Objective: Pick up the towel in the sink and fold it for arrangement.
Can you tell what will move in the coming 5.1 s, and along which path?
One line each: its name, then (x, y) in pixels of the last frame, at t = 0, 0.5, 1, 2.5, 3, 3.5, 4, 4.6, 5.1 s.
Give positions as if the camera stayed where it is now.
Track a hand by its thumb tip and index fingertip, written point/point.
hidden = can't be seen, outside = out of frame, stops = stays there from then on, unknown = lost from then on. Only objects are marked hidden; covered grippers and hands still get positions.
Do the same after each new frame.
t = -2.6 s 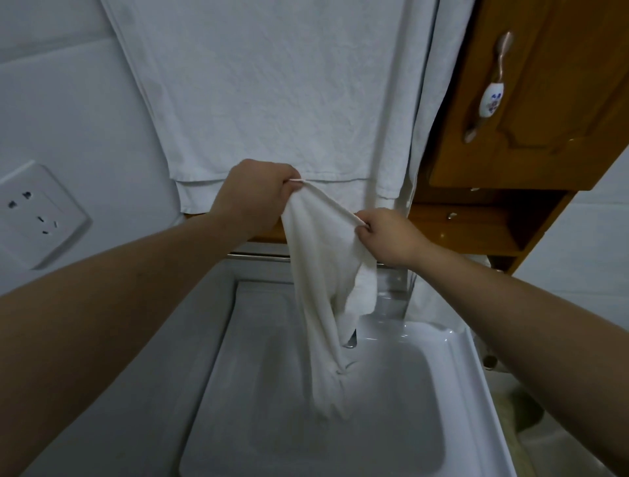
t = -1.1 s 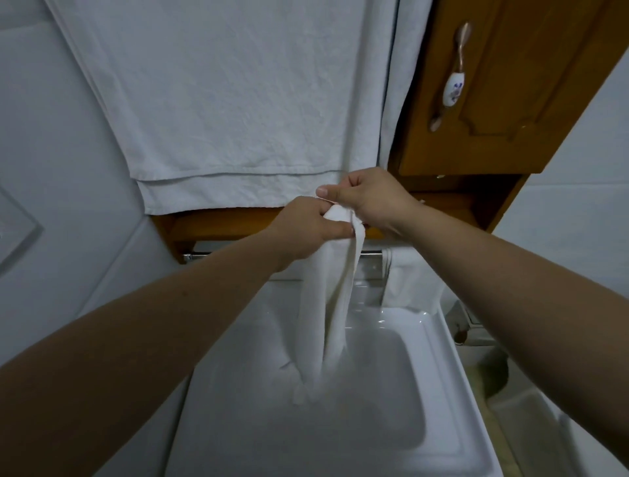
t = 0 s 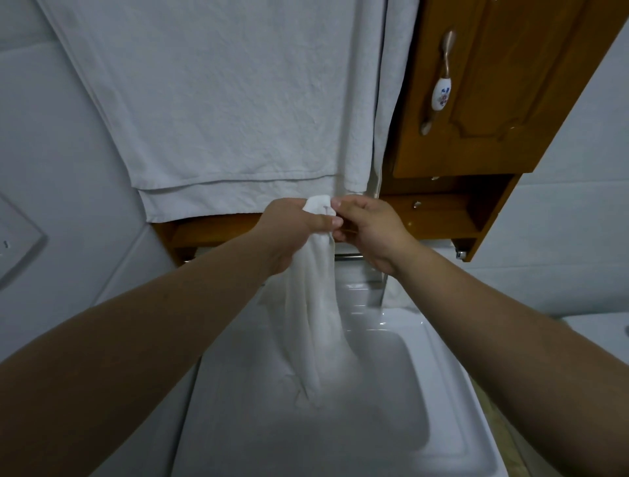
white hand towel: (314, 300) (326, 310) (337, 296) (336, 287) (325, 307) (313, 275) (299, 285) (307, 309) (345, 340)
left hand: (341, 226)/(335, 217) (349, 213)/(338, 214) (349, 212)/(346, 214) (311, 208)/(308, 219) (351, 234)/(346, 238) (246, 191)/(233, 191) (218, 199)/(204, 205) (262, 215)/(256, 225) (331, 215)/(348, 225)
right hand: (331, 203)/(327, 212) (333, 207)/(332, 213) (331, 189)/(328, 200) (337, 231)/(334, 236) (332, 217)/(347, 237) (370, 268)/(375, 275) (397, 264)/(396, 275) (389, 246)/(382, 236) (346, 250)/(327, 228)

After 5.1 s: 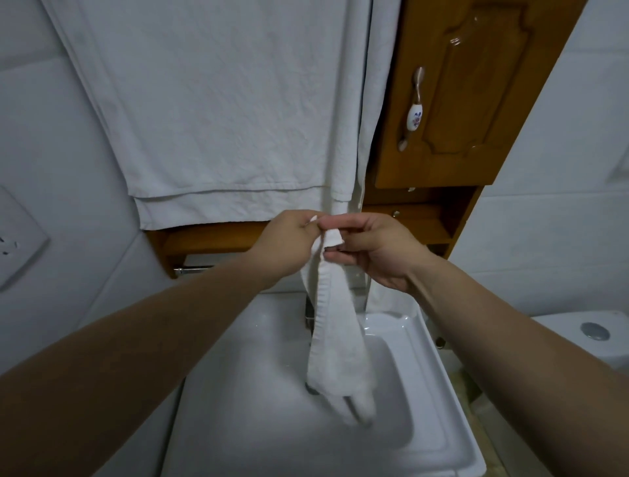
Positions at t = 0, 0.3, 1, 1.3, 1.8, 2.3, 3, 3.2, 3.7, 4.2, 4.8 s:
white hand towel: (337, 329) (329, 311) (336, 329) (327, 313) (332, 310) (318, 309) (322, 310) (329, 318) (323, 296) (340, 304) (340, 286)
left hand: (323, 218)/(338, 227) (323, 222)/(343, 225) (309, 203)/(345, 232) (307, 196)/(350, 226) (336, 231)/(345, 227) (317, 226)/(333, 233) (327, 228)/(340, 235) (329, 236)/(343, 240) (324, 263)/(324, 265) (325, 296)/(328, 279) (322, 293)/(322, 292)
right hand: (337, 249)/(320, 229) (328, 233)/(325, 225) (313, 240)/(320, 230) (311, 239)/(318, 216) (327, 221)/(325, 212) (333, 228)/(331, 223) (329, 224)/(326, 223) (327, 232)/(327, 228) (336, 206)/(333, 202) (339, 177)/(338, 171) (348, 173)/(349, 165)

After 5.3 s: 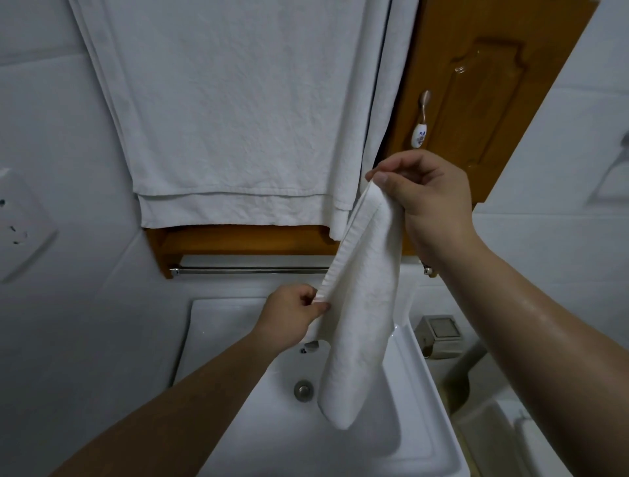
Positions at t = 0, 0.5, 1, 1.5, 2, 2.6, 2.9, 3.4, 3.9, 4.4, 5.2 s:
white hand towel: (361, 300) (340, 313) (329, 328) (334, 327) (317, 322) (319, 347) (305, 341) (323, 337) (316, 343) (333, 335) (327, 340)
left hand: (327, 301)/(325, 303) (281, 288)/(290, 286) (273, 281)/(265, 289) (285, 298)/(279, 297) (305, 266)/(306, 273) (303, 275)/(315, 271) (310, 268)/(321, 271) (325, 254)/(330, 258) (344, 275)/(335, 256) (325, 266)/(331, 287) (329, 276)/(337, 265)
right hand: (379, 177)/(381, 168) (408, 219)/(409, 214) (409, 282)/(400, 270) (415, 259)/(413, 255) (337, 266)/(336, 261) (309, 288)/(305, 270) (302, 295)/(308, 263) (334, 275)/(340, 262) (340, 274)/(343, 264) (343, 270)/(347, 260) (337, 264)/(338, 256)

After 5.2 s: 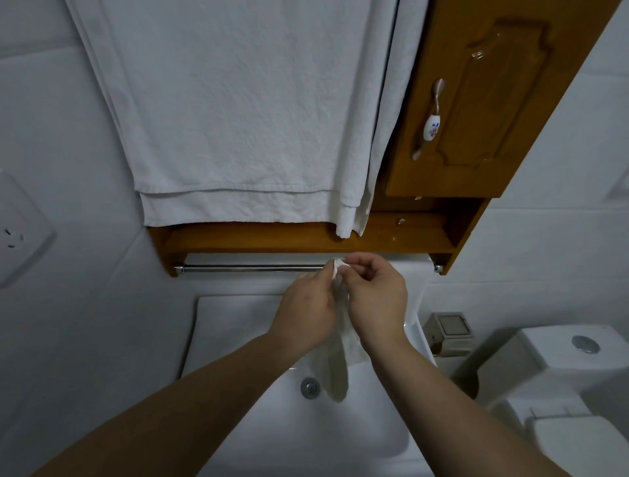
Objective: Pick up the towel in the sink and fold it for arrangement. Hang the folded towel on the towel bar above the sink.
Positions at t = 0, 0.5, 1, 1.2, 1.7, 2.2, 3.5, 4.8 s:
white hand towel: (334, 344) (321, 346) (347, 323) (357, 331) (352, 307) (340, 324) (315, 286) (281, 347)
left hand: (336, 278)/(344, 265) (331, 273)/(338, 256) (324, 267)/(338, 241) (319, 265)/(302, 230) (325, 285)/(318, 283) (320, 273)/(313, 277) (304, 239)/(298, 230) (250, 292)/(246, 291)
right hand: (344, 265)/(345, 256) (330, 278)/(338, 250) (351, 264)/(353, 232) (362, 261)/(358, 227) (388, 255)/(379, 221) (383, 270)/(374, 264) (374, 240)/(352, 230) (330, 301)/(309, 290)

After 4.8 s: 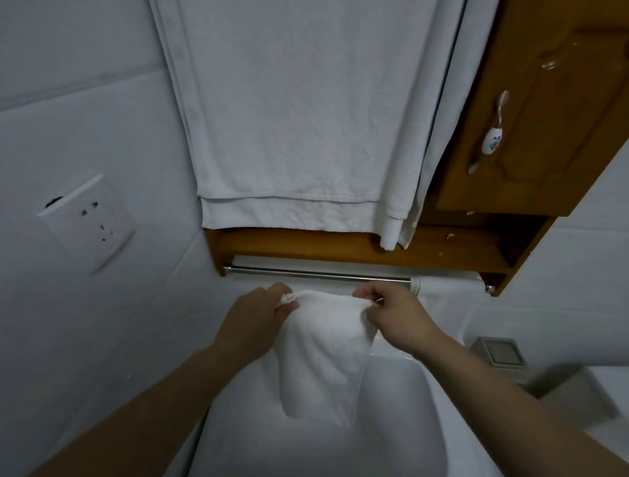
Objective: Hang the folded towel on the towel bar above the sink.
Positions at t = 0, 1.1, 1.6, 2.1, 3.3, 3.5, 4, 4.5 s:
white hand towel: (322, 354) (282, 298) (281, 294) (288, 293) (290, 298) (289, 298) (294, 306) (293, 304)
left hand: (295, 297)/(291, 295) (264, 264)/(262, 261) (262, 269)/(260, 267) (272, 272)/(260, 266) (297, 265)/(287, 255) (322, 279)/(315, 262) (322, 276)/(305, 277) (318, 265)/(307, 268)
right hand: (373, 313)/(353, 300) (320, 297)/(311, 277) (291, 288)/(310, 264) (281, 275)/(308, 280) (305, 283)/(326, 277) (312, 282)/(328, 280) (311, 283)/(329, 280) (305, 287)/(325, 278)

